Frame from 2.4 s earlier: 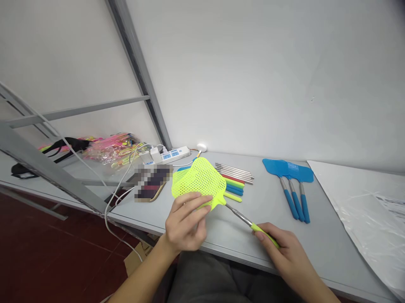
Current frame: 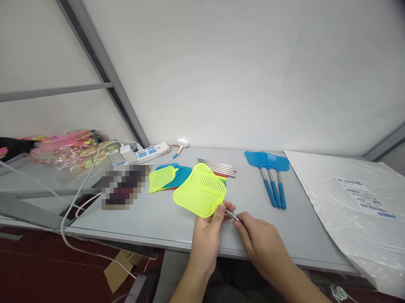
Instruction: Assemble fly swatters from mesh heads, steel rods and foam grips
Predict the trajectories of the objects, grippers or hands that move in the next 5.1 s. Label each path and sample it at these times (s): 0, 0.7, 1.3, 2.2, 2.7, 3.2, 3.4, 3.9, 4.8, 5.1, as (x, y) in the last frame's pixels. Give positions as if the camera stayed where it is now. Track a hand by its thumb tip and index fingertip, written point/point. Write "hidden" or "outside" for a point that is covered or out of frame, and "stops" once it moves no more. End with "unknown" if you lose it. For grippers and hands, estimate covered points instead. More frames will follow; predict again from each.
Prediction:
neon yellow mesh swatter head: (201, 191) (150, 187) (110, 184) (74, 150) (70, 134) (58, 133) (53, 133) (119, 157) (124, 178) (192, 196)
steel rod with yellow grip: (237, 219) (230, 225) (226, 224) (238, 215) (248, 207) (244, 205) (236, 206) (227, 206) (226, 221) (246, 233)
left hand: (222, 205)/(229, 205) (175, 197)/(185, 196) (161, 198)/(173, 200) (177, 184)/(188, 190) (144, 162)/(152, 165) (162, 170)/(177, 176) (168, 174)/(183, 179) (242, 209)/(261, 214) (143, 180)/(159, 180) (210, 199)/(228, 213)
right hand: (237, 223)/(239, 231) (242, 235)/(248, 247) (236, 229)/(249, 240) (257, 227)/(267, 235) (318, 243)/(328, 247) (323, 244)/(327, 246) (314, 243)/(324, 250) (280, 238)/(294, 246) (269, 243)/(278, 252) (247, 239)/(256, 250)

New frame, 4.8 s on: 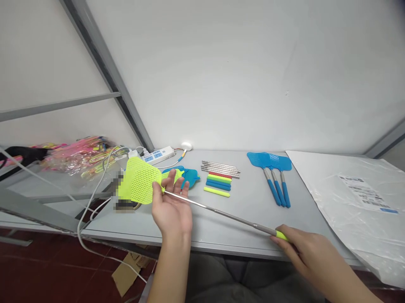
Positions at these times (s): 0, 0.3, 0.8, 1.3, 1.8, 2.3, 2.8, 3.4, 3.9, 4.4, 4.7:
neon yellow mesh swatter head: (140, 180) (202, 196) (204, 184) (235, 162) (268, 149) (263, 155) (263, 157) stops
steel rod with yellow grip: (234, 218) (253, 228) (247, 225) (261, 210) (278, 162) (272, 170) (272, 174) (273, 177) stops
neon yellow foam grip: (217, 192) (217, 192) (217, 192) (217, 192) (217, 192) (217, 192) (217, 192) (217, 192) (225, 194) (221, 202) (227, 204)
left hand: (156, 182)/(170, 182) (218, 198)/(235, 211) (223, 196)/(239, 212) (250, 188)/(261, 191) (252, 211)/(256, 211) (251, 209)/(255, 211) (251, 210)/(255, 213) (252, 209)/(256, 212) (224, 199)/(229, 193) (213, 206)/(217, 202) (216, 203)/(220, 207)
right hand: (275, 239)/(284, 248) (254, 236)/(263, 246) (246, 229)/(255, 250) (258, 213)/(258, 229) (282, 169)/(280, 166) (275, 173)/(274, 172) (274, 176)/(273, 174) (273, 176)/(273, 173) (239, 173)/(238, 177) (218, 164)/(219, 165) (220, 161)/(221, 162)

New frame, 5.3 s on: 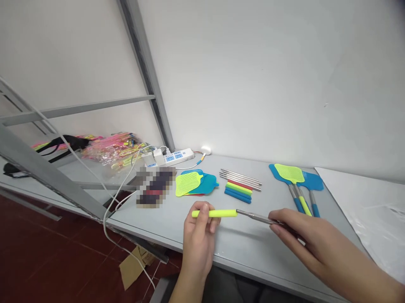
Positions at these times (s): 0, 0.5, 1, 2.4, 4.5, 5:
neon yellow foam grip: (214, 214) (228, 205) (231, 215) (268, 226) (269, 217) hidden
telescopic steel rod: (265, 220) (266, 232) (295, 233) (333, 222) (274, 195) hidden
left hand: (203, 206)/(208, 211) (227, 209)/(233, 206) (237, 210)/(240, 211) (255, 220)/(249, 204) (220, 176)/(226, 172) (176, 199)/(188, 184)
right hand: (276, 231)/(273, 230) (274, 245)/(268, 243) (291, 247)/(287, 250) (296, 220)/(293, 224) (258, 218)/(256, 223) unknown

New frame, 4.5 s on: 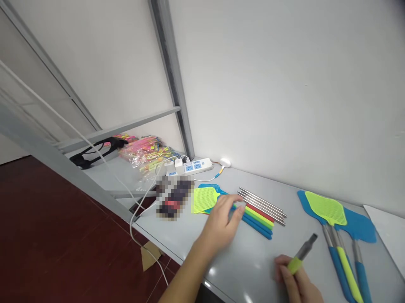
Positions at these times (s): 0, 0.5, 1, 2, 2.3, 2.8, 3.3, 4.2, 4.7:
neon yellow foam grip: (294, 267) hidden hidden (364, 301) (336, 279) (296, 278) (295, 277) (288, 264) (284, 260)
telescopic steel rod: (306, 248) hidden hidden (375, 254) (341, 236) (273, 244) (271, 246) (271, 242) (268, 238)
neon yellow mesh swatter head: (205, 199) (204, 198) (206, 198) (294, 267) (275, 245) (232, 197) (237, 198) (240, 197) (236, 193)
left hand: (241, 213)/(247, 205) (193, 217)/(205, 202) (203, 214)/(206, 198) (264, 280)/(287, 283) (270, 260)/(275, 240) (239, 200)/(235, 191) (248, 206)/(249, 201) (256, 211)/(258, 213) (254, 209)/(259, 217)

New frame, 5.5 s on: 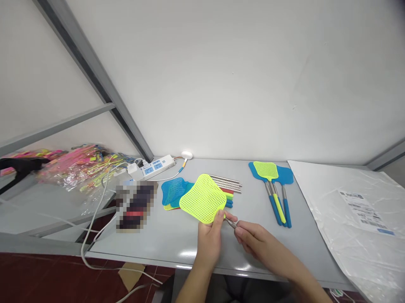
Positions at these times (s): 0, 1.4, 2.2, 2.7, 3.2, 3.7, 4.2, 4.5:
neon yellow foam grip: hidden (331, 253) (378, 250) (354, 257) (289, 226) (272, 226) (275, 228) (288, 238)
telescopic steel rod: (232, 223) (216, 210) (227, 203) (211, 199) (197, 191) (202, 187) (214, 195) (221, 212)
neon yellow mesh swatter head: (203, 199) (117, 175) (95, 158) (78, 142) (66, 139) (101, 130) (128, 148) (134, 176)
left hand: (222, 210)/(231, 215) (158, 185)/(167, 191) (144, 174)/(156, 174) (191, 186)/(203, 193) (178, 179)/(188, 185) (230, 194)/(240, 202) (209, 187)/(219, 181) (136, 180)/(154, 168)
right hand: (237, 226)/(240, 243) (268, 232)/(278, 240) (312, 235)/(313, 235) (290, 235)/(287, 232) (288, 229)/(283, 225) (270, 228)/(267, 228) (273, 230)/(273, 237) (286, 242)/(282, 243)

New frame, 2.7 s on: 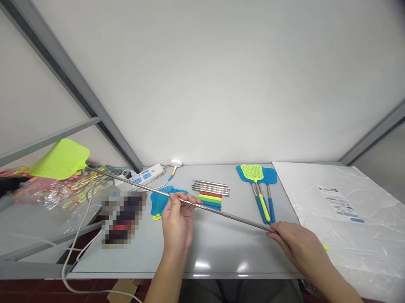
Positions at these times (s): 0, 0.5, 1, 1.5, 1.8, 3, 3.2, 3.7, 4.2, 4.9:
neon yellow foam grip: (325, 247) (272, 224) (256, 226) (259, 227) (272, 237) (234, 220) (241, 217) (258, 211) (270, 207) (271, 202)
telescopic steel rod: (196, 205) (183, 198) (188, 194) (202, 201) (208, 217) (224, 209) (255, 197) (266, 184) (267, 186) (268, 187)
neon yellow mesh swatter head: (62, 160) (50, 158) (86, 146) (114, 161) (120, 188) (203, 179) (242, 170) (262, 169) stops
left hand: (175, 193)/(187, 200) (163, 187)/(174, 193) (213, 198)/(223, 206) (193, 193)/(204, 187) (123, 192)/(141, 179) (214, 186)/(224, 182) (235, 196)/(244, 194) (249, 215)/(254, 220) (263, 225)/(265, 209) (267, 218)/(271, 204)
right hand: (271, 233)/(271, 231) (270, 227)/(267, 225) (254, 228)/(252, 229) (257, 230)/(258, 237) (269, 241)/(267, 242) (231, 219)/(231, 231) (259, 209)/(255, 218) (269, 188)/(267, 190) (267, 191)/(269, 192) (273, 208)/(268, 202)

